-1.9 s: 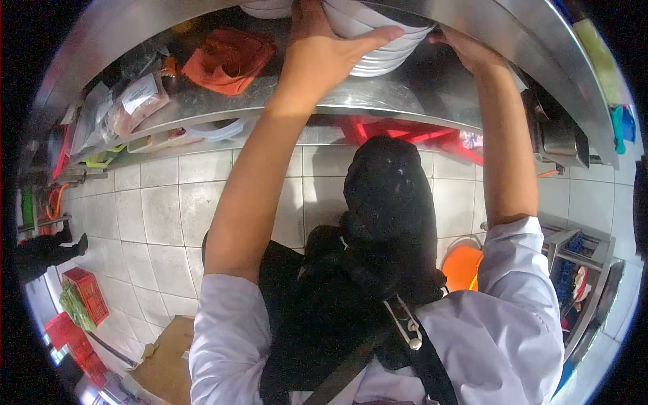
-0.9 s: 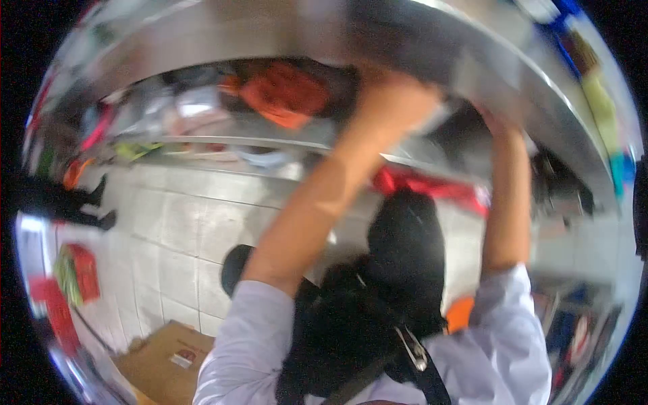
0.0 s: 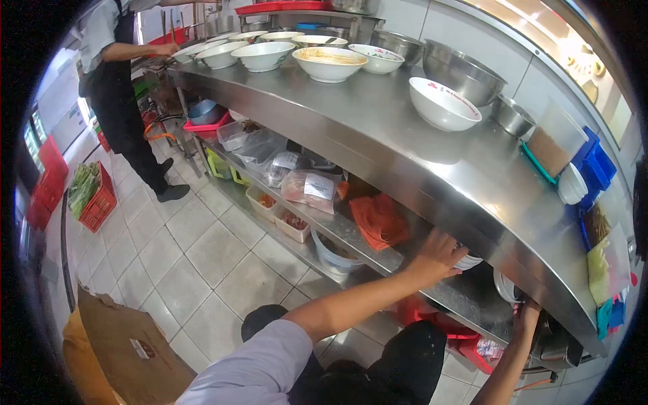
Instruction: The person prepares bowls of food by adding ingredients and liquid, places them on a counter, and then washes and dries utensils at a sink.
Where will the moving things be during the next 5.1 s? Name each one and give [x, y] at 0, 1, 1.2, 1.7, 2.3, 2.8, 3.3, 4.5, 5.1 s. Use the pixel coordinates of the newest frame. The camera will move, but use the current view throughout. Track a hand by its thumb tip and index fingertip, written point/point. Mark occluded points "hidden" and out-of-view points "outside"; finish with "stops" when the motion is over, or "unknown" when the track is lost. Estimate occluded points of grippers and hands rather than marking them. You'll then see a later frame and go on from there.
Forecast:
white bowl with red print: [466, 257] [430, 325] [408, 322] [404, 329] [418, 224] [524, 163] [538, 174] [522, 126] [522, 126]
white bowl with red print: hidden [454, 332] [440, 333] [438, 337] [543, 330] [570, 217] [565, 203] [561, 180] [561, 180]
white bowl with red print: hidden hidden hidden hidden hidden hidden hidden [463, 243] [379, 293]
left hand: [460, 269]/[465, 246] [425, 317]/[418, 297] [387, 321]/[394, 296] [381, 333]/[387, 314] [351, 238]/[357, 217] [532, 157]/[506, 123] [544, 167]/[517, 130] [446, 226]/[447, 229] [353, 281]/[364, 262]
right hand: [532, 284]/[530, 280] [461, 337]/[464, 318] [445, 332]/[450, 315] [450, 329]/[454, 310] [569, 317]/[580, 284] [589, 240]/[588, 213] [572, 233]/[570, 225] [482, 261]/[485, 254] [458, 255]/[465, 253]

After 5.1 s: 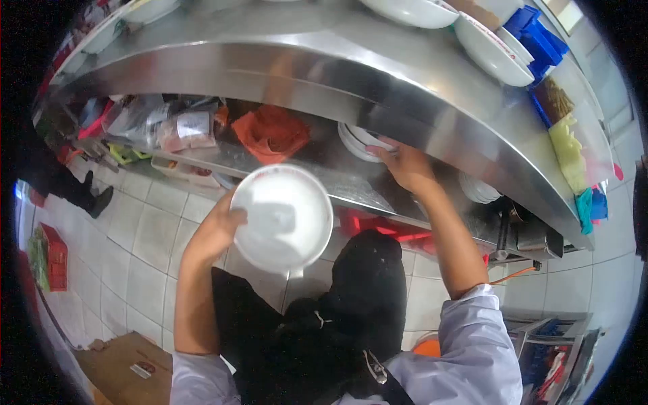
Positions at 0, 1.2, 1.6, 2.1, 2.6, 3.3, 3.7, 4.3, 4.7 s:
white bowl with red print: [280, 218] [371, 36] [366, 28] outside [410, 2] [410, 2] hidden hidden hidden
white bowl with red print: [369, 138] [630, 185] [564, 79] [546, 47] [524, 52] [565, 79] hidden hidden hidden
left hand: [242, 215]/[254, 186] [319, 5]/[313, 14] [322, 18]/[290, 20] outside [379, 17]/[303, 5] outside/[395, 395] outside unknown
right hand: [372, 145]/[385, 141] [618, 312]/[625, 292] [581, 170]/[573, 149] [557, 114]/[552, 101] [516, 113]/[517, 86] unknown

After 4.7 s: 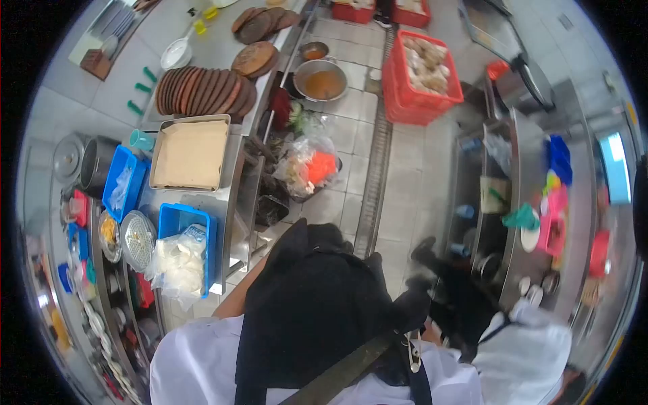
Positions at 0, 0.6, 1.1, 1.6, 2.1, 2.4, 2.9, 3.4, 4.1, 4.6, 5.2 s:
left hand: [299, 223]/[304, 217] [339, 68]/[342, 69] outside outside outside outside outside outside outside outside outside
right hand: [413, 280]/[413, 282] [450, 161]/[450, 167] [428, 55]/[428, 58] outside outside outside outside outside outside outside outside

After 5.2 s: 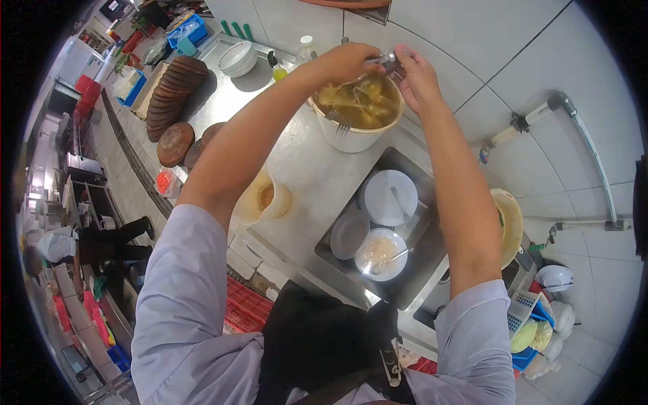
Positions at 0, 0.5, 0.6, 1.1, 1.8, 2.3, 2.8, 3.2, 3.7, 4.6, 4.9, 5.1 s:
bunch of metal spoons and forks: [383, 62] [342, 44] [339, 47] [332, 49] [343, 55] [343, 29] [334, 39] [319, 45] [316, 37] [321, 60] [284, 70] [258, 79]
metal fork: [343, 129] [343, 129] [343, 129] [343, 129] [343, 129] [343, 129] [343, 129] [343, 129] [343, 129] [343, 129] [331, 123] [339, 109]
left hand: [383, 68]/[380, 59] [350, 31]/[356, 39] [350, 37]/[353, 45] [339, 38]/[340, 45] [358, 46]/[357, 50] [352, 23]/[357, 38] [348, 23]/[353, 38] [327, 15]/[333, 22] [328, 25]/[332, 34] [334, 8]/[338, 21] [306, 18]/[297, 26] [274, 28]/[268, 34]
right hand: [395, 49]/[396, 45] [379, 66]/[380, 61] [380, 68]/[391, 60] [351, 80]/[359, 83] [382, 113]/[384, 109] [376, 37]/[379, 38] [360, 113]/[372, 110] [385, 82]/[385, 79] [380, 78]/[378, 78] [377, 88]/[371, 82] [346, 113]/[332, 108] [337, 105]/[331, 100]

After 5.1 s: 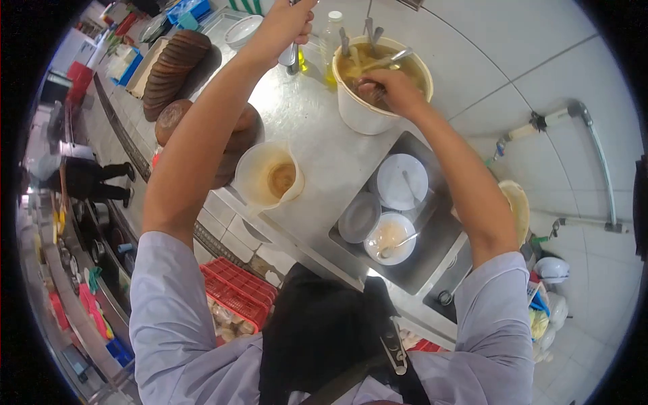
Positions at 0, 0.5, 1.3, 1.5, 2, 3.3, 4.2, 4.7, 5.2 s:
bunch of metal spoons and forks: [292, 49] [302, 34] [297, 38] [301, 40] [276, 62] [291, 57] [298, 60] [340, 26] [381, 46]
metal fork: [369, 89] [338, 23] [346, 43] [370, 62] hidden hidden hidden hidden hidden
left hand: outside/[307, 3] [317, 27]/[305, 30] [316, 27]/[319, 38] [321, 31]/[323, 43] [295, 57]/[295, 68] [313, 51]/[313, 63] [318, 56]/[319, 65] [375, 20]/[374, 28] [392, 29]/[392, 41]
right hand: [367, 86]/[360, 80] [368, 16]/[392, 21] [406, 17]/[419, 34] [420, 31]/[432, 39] [383, 82]/[370, 74] [398, 62]/[400, 56] [415, 95]/[408, 86] [417, 8]/[427, 12] [390, 20]/[384, 34]

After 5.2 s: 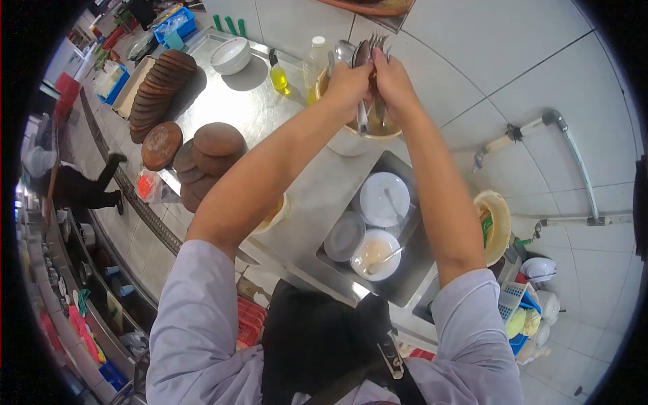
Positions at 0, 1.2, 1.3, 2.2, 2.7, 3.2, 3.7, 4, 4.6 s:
bunch of metal spoons and forks: [362, 73] [301, 78] [305, 80] [444, 248] [437, 283] [439, 277] [414, 295] [403, 282] [413, 247]
yellow-brown sponge: hidden hidden hidden [484, 226] [484, 226] [484, 226] [472, 221] [498, 233] [433, 233]
left hand: [373, 56]/[373, 68] [315, 56]/[323, 61] [320, 59]/[328, 69] [462, 232]/[459, 244] [445, 284]/[439, 288] [453, 282]/[449, 284] [428, 302]/[419, 306] [416, 291]/[410, 292] [413, 252]/[411, 246]
right hand: [371, 46]/[366, 59] [357, 126]/[370, 120] [365, 118]/[374, 117] [462, 215]/[459, 214] [459, 283]/[451, 274] [480, 277]/[473, 266] [487, 208]/[483, 209] [504, 228]/[495, 222] [431, 246]/[434, 230]

